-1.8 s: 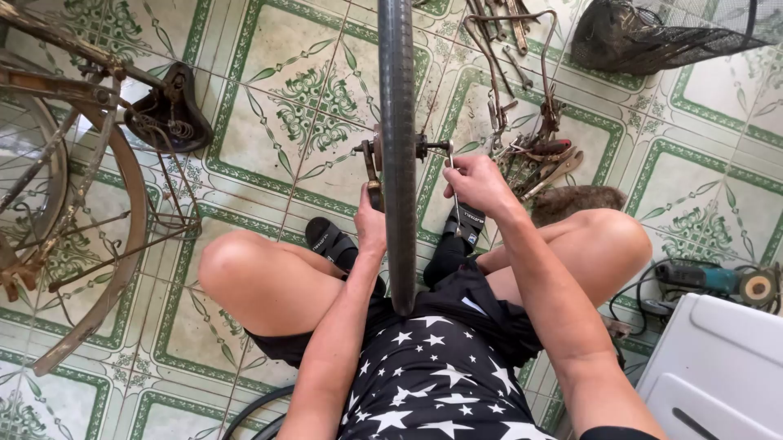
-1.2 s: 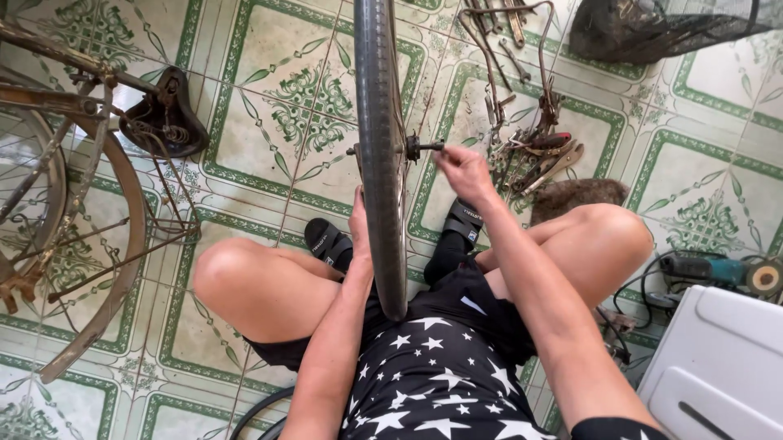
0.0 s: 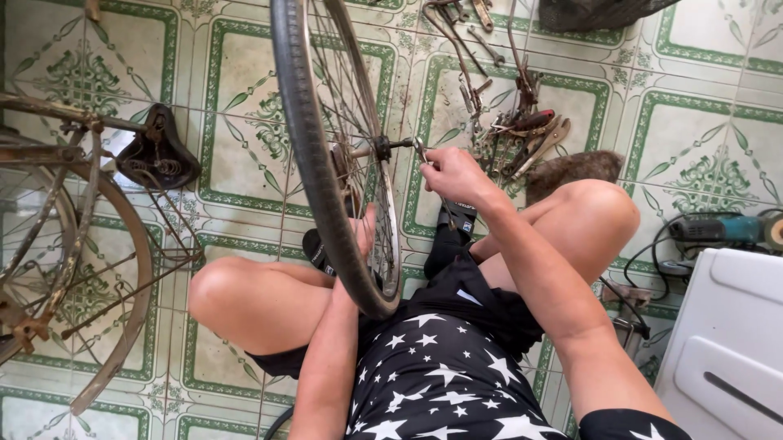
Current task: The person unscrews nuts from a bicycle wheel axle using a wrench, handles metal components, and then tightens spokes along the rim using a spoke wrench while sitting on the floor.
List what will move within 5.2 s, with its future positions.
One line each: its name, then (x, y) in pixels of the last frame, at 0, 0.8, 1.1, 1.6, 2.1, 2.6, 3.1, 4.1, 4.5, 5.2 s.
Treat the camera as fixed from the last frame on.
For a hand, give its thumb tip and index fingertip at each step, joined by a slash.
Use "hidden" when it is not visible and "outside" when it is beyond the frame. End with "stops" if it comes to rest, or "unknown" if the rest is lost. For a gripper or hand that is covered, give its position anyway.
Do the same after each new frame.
bicycle wheel with black tire: (336, 149) (382, 133) (387, 124) (387, 128) (399, 121) (379, 155) (372, 159) (362, 152) (351, 157) (357, 163)
silver open-end wrench: (434, 175) (420, 152) (436, 157) (457, 135) (477, 114) (440, 191) (434, 193) (423, 150) (422, 111) (439, 190)
adjustable wrench with black handle: (350, 193) (350, 185) (355, 186) (356, 185) (365, 184) (350, 191) (353, 190) hidden hidden hidden
left hand: (368, 215)/(369, 204) (374, 204)/(349, 191) (375, 205)/(353, 191) (376, 207)/(351, 191) (385, 206)/(360, 190) (376, 204)/(357, 196) (378, 208)/(352, 193) (366, 204)/(368, 197) (375, 213)/(369, 213) (358, 205)/(363, 197)
right hand: (424, 166)/(431, 175) (415, 162)/(412, 158) (420, 155)/(421, 147) (433, 124)/(425, 122) (471, 131)/(480, 133) (431, 182)/(431, 189) (423, 176)/(415, 182) (419, 148)/(410, 129) (420, 128)/(407, 112) (422, 171)/(429, 185)

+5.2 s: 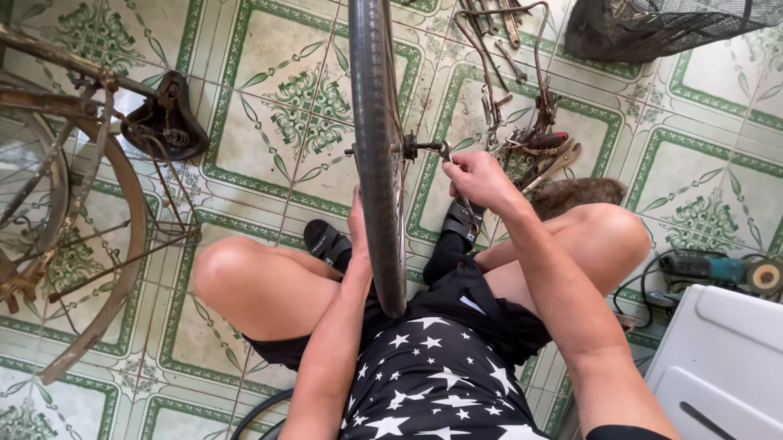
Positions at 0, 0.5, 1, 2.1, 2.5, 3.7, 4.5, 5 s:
silver open-end wrench: (460, 187) (459, 187) (458, 182) (461, 122) (459, 188) (447, 126) (457, 186) (458, 184)
left hand: (374, 191)/(380, 184) (387, 198)/(366, 183) (391, 200)/(367, 182) (372, 188)/(379, 179) (361, 185)/(377, 183) (368, 197)/(375, 197) (367, 194)/(375, 187) (385, 190)/(387, 186)
right hand: (446, 166)/(451, 180) (448, 174)/(452, 180) (446, 175)/(455, 175) (464, 128)/(451, 109) (453, 175)/(446, 174) (443, 128)/(435, 122) (449, 171)/(451, 181) (447, 165)/(448, 179)

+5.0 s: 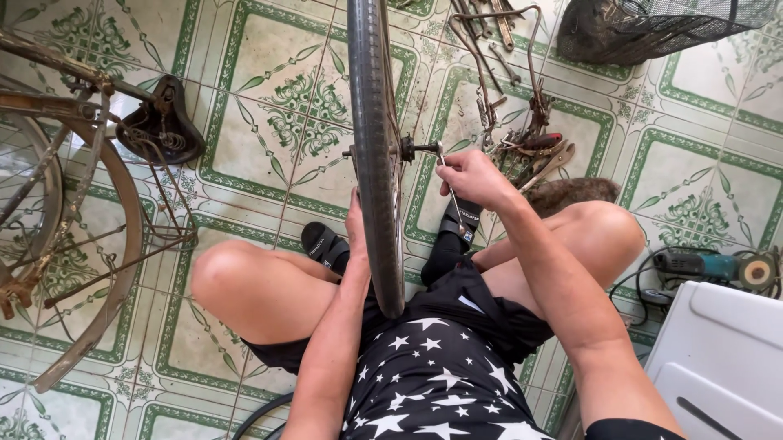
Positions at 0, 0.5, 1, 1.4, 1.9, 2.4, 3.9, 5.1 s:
bicycle wheel with black tire: (377, 152) (371, 150) (370, 153) (353, 159) (369, 158) (371, 153) (359, 146) (368, 157)
silver open-end wrench: (451, 188) (429, 174) (438, 110) (449, 121) (447, 206) (443, 190) (432, 92) (435, 189)
left hand: (379, 196)/(381, 192) (379, 211)/(371, 219) (382, 206)/(370, 191) (374, 211)/(363, 200) (358, 200)/(367, 197) (375, 203)/(366, 190) (377, 208)/(370, 215) (359, 194)/(370, 186)
right hand: (440, 170)/(441, 183) (427, 170)/(423, 158) (447, 123)/(429, 120) (443, 131)/(435, 119) (442, 190)/(437, 200) (435, 173)/(429, 183) (439, 113)/(424, 106) (428, 181)/(424, 170)

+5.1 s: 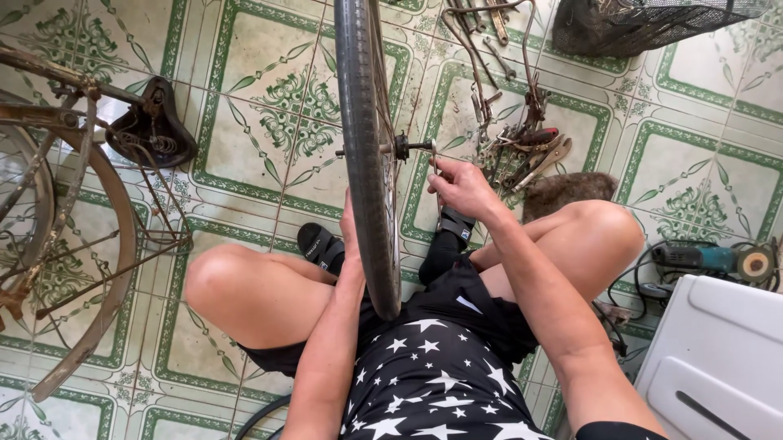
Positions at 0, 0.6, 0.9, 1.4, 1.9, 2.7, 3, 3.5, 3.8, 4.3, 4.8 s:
silver open-end wrench: (437, 183) (434, 147) (431, 91) (470, 146) (448, 185) (437, 183) (432, 154) (428, 92) (466, 106) (450, 188) (435, 184)
left hand: (361, 189)/(372, 181) (355, 202)/(361, 205) (361, 202)/(373, 195) (375, 207)/(371, 213) (374, 195)/(374, 191) (378, 197)/(359, 183) (358, 191)/(369, 186) (368, 204)/(372, 209) (374, 206)/(374, 212) (357, 200)/(363, 206) (356, 196)/(363, 202)
right hand: (430, 175)/(425, 164) (431, 142)/(425, 133) (436, 104)/(425, 101) (456, 148)/(462, 144) (441, 176)/(436, 181) (429, 179)/(422, 174) (426, 155)/(426, 153) (436, 104)/(425, 102) (457, 111)/(458, 111) (440, 175)/(436, 187) (431, 176)/(422, 173)

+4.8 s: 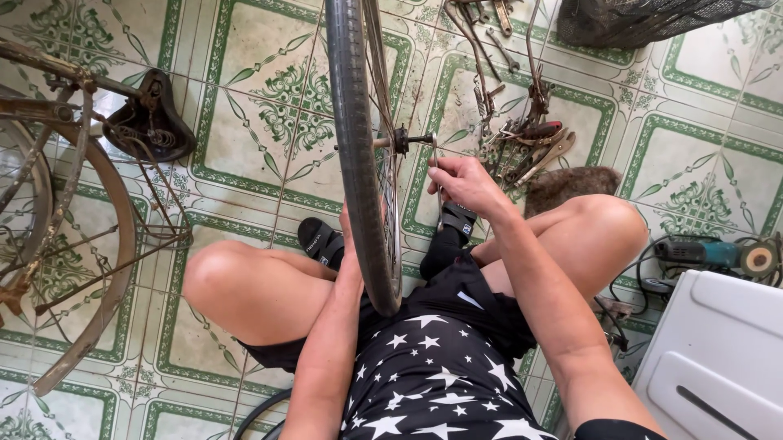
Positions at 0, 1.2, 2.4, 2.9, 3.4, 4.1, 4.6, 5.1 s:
silver open-end wrench: (437, 180) (435, 90) (445, 185) (433, 176) (437, 114) (458, 163) (447, 184) (434, 177)
left hand: (357, 192)/(364, 197) (380, 202)/(373, 216) (358, 186)/(371, 182) (366, 191)/(368, 199) (376, 197)/(371, 207) (380, 200)/(371, 211) (364, 187)/(374, 183) (371, 193)/(375, 184)
right hand: (433, 171)/(424, 169) (443, 105)/(431, 100) (435, 169)/(430, 175) (429, 167)/(423, 151) (437, 116)/(425, 106) (451, 148)/(455, 162) (438, 166)/(441, 178) (431, 163)/(425, 156)

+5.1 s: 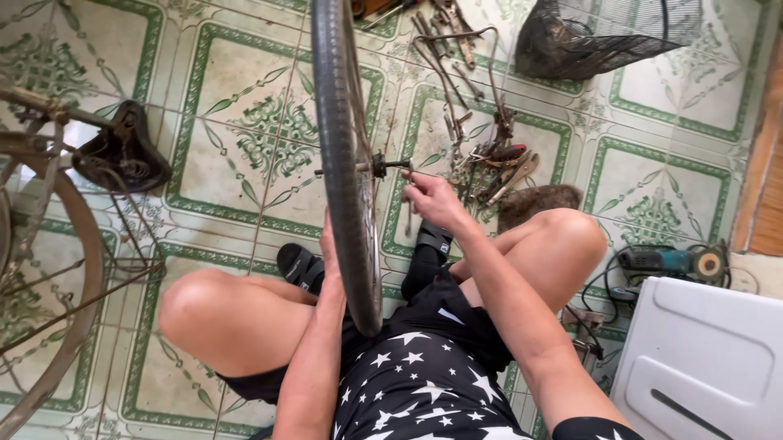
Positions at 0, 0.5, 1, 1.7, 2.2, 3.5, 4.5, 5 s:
bicycle wheel with black tire: (347, 167) (342, 165) (332, 173) (343, 170) (351, 168) (329, 174) (337, 170) (345, 168)
silver open-end wrench: (409, 198) (415, 152) (408, 122) (424, 204) (416, 204) (413, 138) (421, 202) (414, 181)
left hand: (349, 216)/(352, 208) (359, 224)/(353, 230) (341, 226)/(345, 234) (338, 210)/(347, 207) (354, 214)/(347, 205) (356, 226)/(339, 213) (354, 221)/(350, 227) (343, 221)/(348, 229)
right hand: (405, 185)/(399, 178) (414, 155)/(406, 136) (412, 137)/(405, 137) (414, 185)/(419, 196) (410, 187)/(410, 197) (420, 145)/(409, 138) (414, 201)/(409, 187) (407, 192)/(405, 173)

